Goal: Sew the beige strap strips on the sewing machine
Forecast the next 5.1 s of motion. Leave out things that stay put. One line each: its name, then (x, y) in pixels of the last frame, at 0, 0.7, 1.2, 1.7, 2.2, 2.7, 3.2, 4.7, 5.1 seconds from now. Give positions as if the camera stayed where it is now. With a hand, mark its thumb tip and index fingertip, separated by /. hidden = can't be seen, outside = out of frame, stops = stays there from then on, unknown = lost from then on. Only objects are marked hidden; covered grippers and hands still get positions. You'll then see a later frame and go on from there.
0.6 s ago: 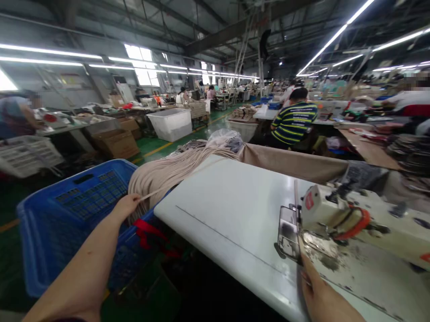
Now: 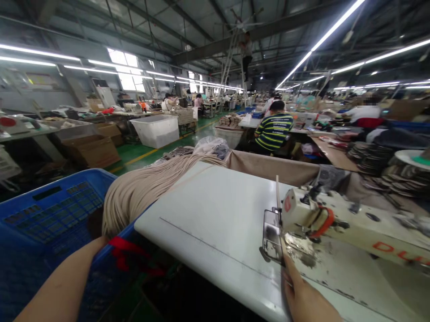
small dark thread snips: hidden (279, 285) (281, 288) (300, 289) (313, 301) (313, 302) (315, 304) (325, 303) (324, 301)
beige strap strip: (283, 243) (289, 255) (286, 257) (279, 295) (282, 293) (285, 290) (295, 273) (283, 219) (279, 216)
right hand: (290, 274)/(286, 254) (284, 288)/(289, 262) (286, 292)/(291, 269) (302, 294)/(305, 281) (319, 310)/(317, 291) (320, 310)/(318, 293) (324, 313)/(319, 292) (331, 306)/(321, 284) (330, 306)/(321, 285)

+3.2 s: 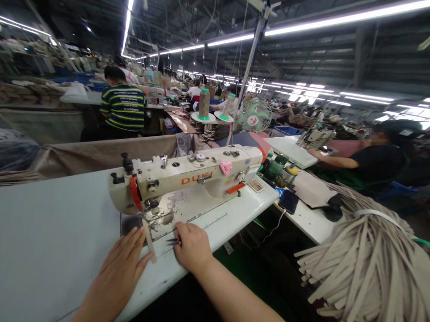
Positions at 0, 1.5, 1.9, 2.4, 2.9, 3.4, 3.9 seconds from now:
beige strap strip: (149, 241) (134, 200) (132, 198) (105, 189) (94, 204) (96, 209) (105, 217)
left hand: (150, 257)/(147, 230) (146, 236)/(146, 219) (135, 220)/(142, 216) (141, 206)/(146, 202) (133, 220)/(136, 221) (138, 230)/(141, 229) (149, 237)/(148, 228)

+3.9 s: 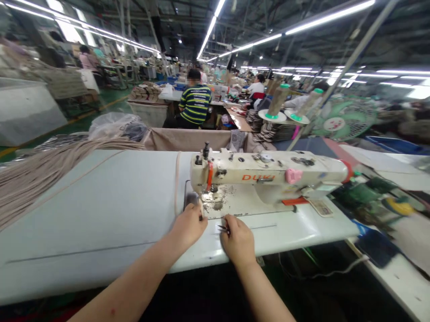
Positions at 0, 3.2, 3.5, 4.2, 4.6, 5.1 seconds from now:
small dark thread snips: (224, 229) (350, 313) (342, 308) hidden hidden (242, 255)
beige strap strip: (177, 188) hidden (194, 234) (196, 240) (199, 242) (199, 233)
beige strap strip: hidden (355, 301) (339, 296) (306, 256) (272, 249) (236, 246)
right hand: (228, 230)/(223, 220) (334, 287)/(324, 288) (332, 284)/(320, 284) (301, 256)/(290, 257) (269, 258)/(265, 257) (239, 262)/(235, 241)

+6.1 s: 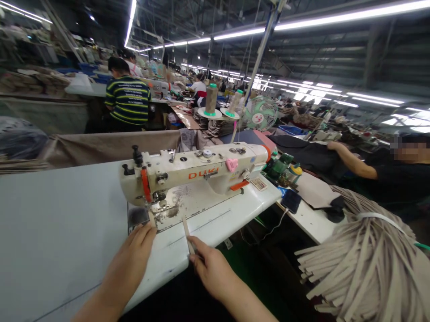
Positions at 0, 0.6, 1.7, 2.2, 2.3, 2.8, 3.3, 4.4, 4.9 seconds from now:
small dark thread snips: (199, 256) (193, 249) (167, 241) (166, 237) (165, 236) (156, 238) (120, 249) (158, 244) (161, 241)
beige strap strip: (153, 220) (140, 211) hidden (134, 171) (132, 171) (96, 187) (46, 230) outside outside
beige strap strip: (189, 240) (181, 236) (155, 231) (155, 227) (154, 226) (144, 230) (143, 222) (146, 219) (146, 218)
left hand: (143, 242)/(156, 228) (147, 227)/(155, 219) unknown
right hand: (192, 256)/(187, 237) (183, 250)/(182, 233) (160, 241)/(158, 228) (160, 237)/(156, 225) (159, 235)/(157, 224) (146, 240)/(147, 240) (106, 239)/(110, 251) (163, 240)/(155, 223) (159, 236)/(156, 221)

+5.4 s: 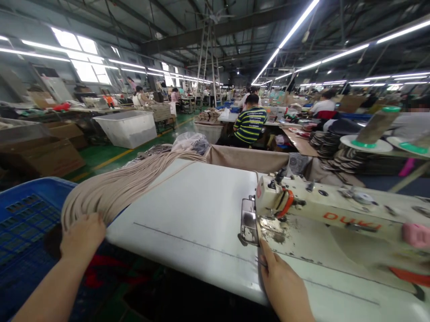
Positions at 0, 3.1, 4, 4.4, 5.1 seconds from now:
small dark thread snips: (262, 261) (305, 270) stops
beige strap strip: (149, 189) (168, 178) stops
beige strap strip: (259, 231) (261, 242) (260, 224) (256, 212) (253, 186)
left hand: (114, 216)/(114, 219) (261, 263)/(262, 242) (259, 248)/(259, 228) (258, 242)/(259, 225) (258, 212)/(262, 210)
right hand: (265, 258)/(261, 239) (298, 261)/(296, 263) (299, 261)/(298, 267) stops

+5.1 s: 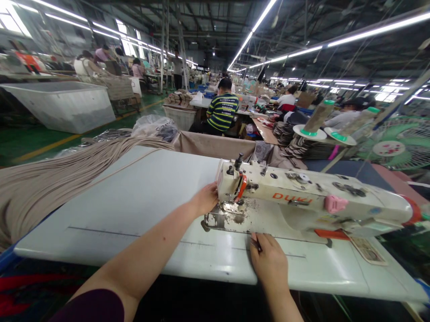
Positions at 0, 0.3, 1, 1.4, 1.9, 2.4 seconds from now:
small dark thread snips: (257, 242) (257, 244) (256, 244) (257, 244) (259, 246) (304, 298)
beige strap strip: (218, 173) (216, 174) (207, 178) (207, 185) (197, 197) (222, 247)
left hand: (222, 197)/(227, 194) (219, 202)/(219, 202) (216, 209)/(216, 212) (222, 220)/(220, 219) (220, 253)/(225, 229) (223, 255)/(226, 241)
right hand: (254, 235)/(253, 240) (254, 235)/(253, 241) (254, 236)/(253, 242) (254, 235)/(254, 242) (255, 239)/(254, 238) (315, 294)/(300, 293)

